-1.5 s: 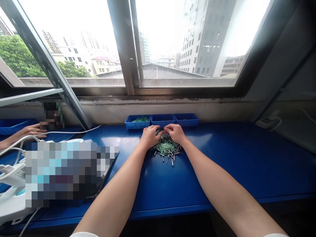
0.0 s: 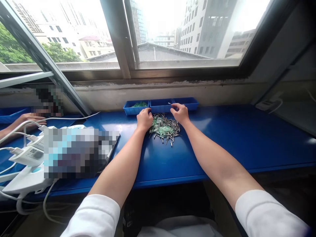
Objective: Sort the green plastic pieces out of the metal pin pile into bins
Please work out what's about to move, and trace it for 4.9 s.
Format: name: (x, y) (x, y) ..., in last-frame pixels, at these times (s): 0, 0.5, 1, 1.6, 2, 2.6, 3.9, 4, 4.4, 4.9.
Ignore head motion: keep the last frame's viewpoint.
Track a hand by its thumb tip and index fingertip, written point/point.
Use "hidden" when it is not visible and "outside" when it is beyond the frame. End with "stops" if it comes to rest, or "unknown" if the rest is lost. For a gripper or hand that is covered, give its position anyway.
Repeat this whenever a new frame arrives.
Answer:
small metal pin: hidden hidden hidden hidden hidden hidden (162, 113) (163, 113) (174, 102) hidden
left hand: (150, 113)/(151, 109) (154, 115)/(153, 116) (156, 116)/(154, 116) (156, 118)/(156, 116) (157, 117)/(156, 116) (157, 117)/(156, 116) (158, 113)/(159, 118) (159, 113)/(159, 118) (151, 112)/(151, 113) (155, 116)/(152, 117)
right hand: (172, 109)/(171, 106) (174, 111)/(178, 102) (172, 111)/(173, 104) (163, 118)/(164, 118) (162, 118)/(167, 119) (164, 120)/(165, 121) (164, 113)/(164, 113) (166, 112)/(164, 113) (175, 108)/(174, 104) (174, 111)/(179, 100)

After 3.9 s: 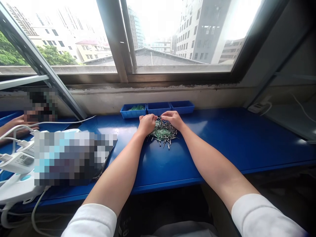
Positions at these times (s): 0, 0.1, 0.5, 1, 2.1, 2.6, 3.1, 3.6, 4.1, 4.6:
small metal pin: (159, 117) (160, 117) (171, 106) hidden hidden hidden hidden hidden hidden hidden
small metal pin: hidden hidden hidden hidden hidden (161, 118) (159, 117) (165, 110) (174, 104) hidden
left hand: (156, 117)/(156, 121) (156, 116)/(157, 121) (148, 116)/(148, 117) (153, 119)/(150, 121) (156, 121)/(153, 119) (161, 121)/(160, 119) (157, 119)/(158, 121) (153, 116)/(151, 113) (154, 120)/(150, 118) (156, 120)/(153, 117)
right hand: (162, 117)/(161, 117) (163, 116)/(161, 117) (172, 112)/(171, 108) (171, 114)/(176, 104) (167, 114)/(165, 114) (159, 114)/(164, 118) (159, 114)/(161, 118) (167, 112)/(167, 113) (174, 116)/(174, 107) (169, 116)/(166, 115)

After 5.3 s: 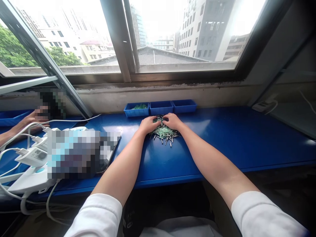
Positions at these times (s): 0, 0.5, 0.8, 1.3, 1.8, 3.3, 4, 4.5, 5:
left hand: (160, 122)/(158, 118) (160, 122)/(158, 118) (160, 122)/(157, 118) (160, 120)/(157, 115) (161, 117)/(161, 117) (152, 115)/(150, 116) (160, 121)/(158, 118) stops
right hand: (163, 121)/(162, 119) (164, 122)/(163, 121) (163, 122)/(161, 121) (164, 116)/(162, 115) (161, 114)/(163, 115) (163, 114)/(165, 107) (163, 121)/(165, 123) (165, 122)/(166, 123) (167, 122)/(166, 123)

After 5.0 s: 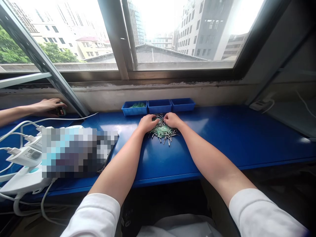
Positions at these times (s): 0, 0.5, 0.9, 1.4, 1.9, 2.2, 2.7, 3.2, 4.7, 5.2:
small metal pin: hidden hidden (160, 114) (160, 112) (165, 102) hidden hidden hidden hidden hidden
left hand: (159, 120)/(157, 117) (160, 117)/(159, 113) (159, 116)/(161, 116) (156, 112)/(157, 113) (145, 114)/(148, 115) (146, 115)/(149, 116) (156, 118)/(154, 116) (156, 119)/(155, 117) (159, 114)/(159, 115) (159, 115)/(159, 115)
right hand: (165, 121)/(164, 121) (162, 114)/(161, 117) (160, 112)/(162, 120) (163, 109)/(161, 112) (162, 113)/(165, 105) (161, 114)/(164, 104) (164, 117)/(164, 116) (162, 120)/(162, 121) (159, 113)/(161, 116) (160, 112)/(161, 113)

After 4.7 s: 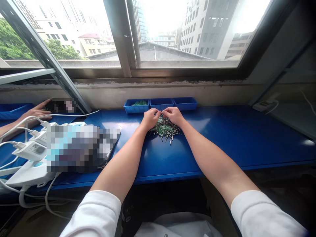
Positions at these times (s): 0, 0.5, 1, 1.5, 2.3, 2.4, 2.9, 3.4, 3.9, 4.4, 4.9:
small metal pin: (161, 112) (161, 111) (167, 101) hidden hidden hidden hidden hidden hidden hidden hidden
left hand: (161, 112)/(161, 114) (161, 113)/(161, 114) (152, 113)/(151, 112) (154, 115)/(153, 114) (156, 116)/(157, 117) (156, 117)/(157, 117) (157, 114)/(155, 112) (164, 116)/(164, 115) (161, 113)/(162, 115) (160, 112)/(162, 115) (151, 112)/(151, 115)
right hand: (161, 112)/(163, 114) (163, 110)/(163, 111) (166, 112)/(168, 103) (163, 114)/(165, 105) (163, 118)/(164, 119) (164, 118)/(164, 119) (163, 112)/(165, 115) (162, 111)/(164, 113) (161, 110)/(165, 114) (164, 107)/(163, 111) (164, 111)/(167, 102)

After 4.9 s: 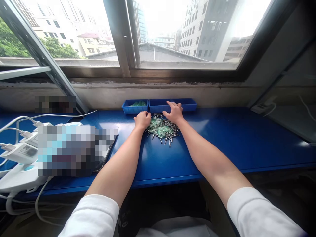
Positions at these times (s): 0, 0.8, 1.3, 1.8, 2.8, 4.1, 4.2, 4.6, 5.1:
small metal pin: hidden hidden hidden hidden hidden (160, 110) (163, 107) (164, 103) (175, 99)
left hand: (149, 113)/(150, 116) (156, 115)/(155, 116) (158, 119)/(157, 118) (159, 120)/(158, 118) (164, 119)/(164, 115) (156, 112)/(156, 111) (152, 111)/(152, 110) (150, 115)/(148, 115) (151, 115)/(149, 116)
right hand: (163, 112)/(166, 103) (168, 112)/(168, 112) (160, 120)/(164, 120) (162, 119)/(163, 120) (159, 114)/(162, 111) (163, 112)/(163, 110) (164, 113)/(163, 107) (160, 114)/(164, 106) (167, 110)/(173, 102)

